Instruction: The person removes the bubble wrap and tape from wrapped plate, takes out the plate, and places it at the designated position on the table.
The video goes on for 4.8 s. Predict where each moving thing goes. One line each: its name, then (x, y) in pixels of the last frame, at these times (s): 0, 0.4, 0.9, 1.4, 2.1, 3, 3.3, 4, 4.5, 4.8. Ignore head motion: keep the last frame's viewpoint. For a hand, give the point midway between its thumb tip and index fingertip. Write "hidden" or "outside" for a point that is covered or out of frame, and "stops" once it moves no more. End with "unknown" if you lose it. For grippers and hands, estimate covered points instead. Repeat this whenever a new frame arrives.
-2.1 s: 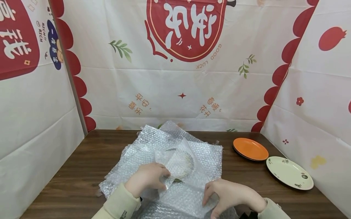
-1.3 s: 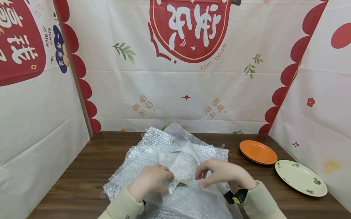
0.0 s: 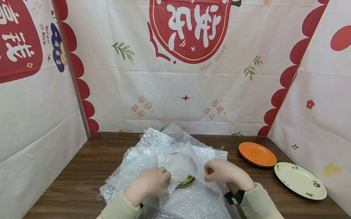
left hand: (174, 190) (174, 189) (179, 189) (182, 193) (184, 196) (180, 195) (180, 195) (182, 194) (178, 193) (173, 195)
right hand: (214, 178) (225, 175) (227, 171) (235, 173) (236, 176) (222, 175) (210, 177) (193, 190) stops

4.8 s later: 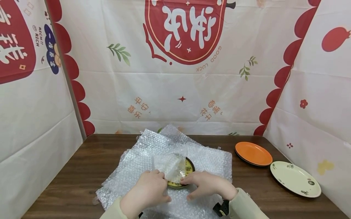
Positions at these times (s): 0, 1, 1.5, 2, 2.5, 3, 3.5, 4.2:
clear bubble wrap sheet: (188, 182) (184, 182) (182, 181) (180, 181) (179, 180) (179, 180) (179, 180) (177, 175)
left hand: (171, 196) (159, 192) (155, 189) unknown
right hand: (189, 191) (189, 191) (188, 191) (188, 191) (188, 189) (196, 182) (200, 185) (200, 185)

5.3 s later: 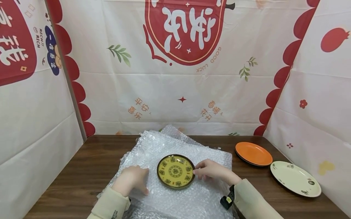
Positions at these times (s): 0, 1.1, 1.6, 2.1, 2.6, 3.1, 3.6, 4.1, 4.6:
yellow patterned plate: (176, 172) (176, 171) (178, 169) (206, 165) (255, 175) (258, 183) stops
right hand: (198, 172) (198, 170) (201, 170) (229, 167) (280, 186) (287, 194) (279, 168) (270, 166) unknown

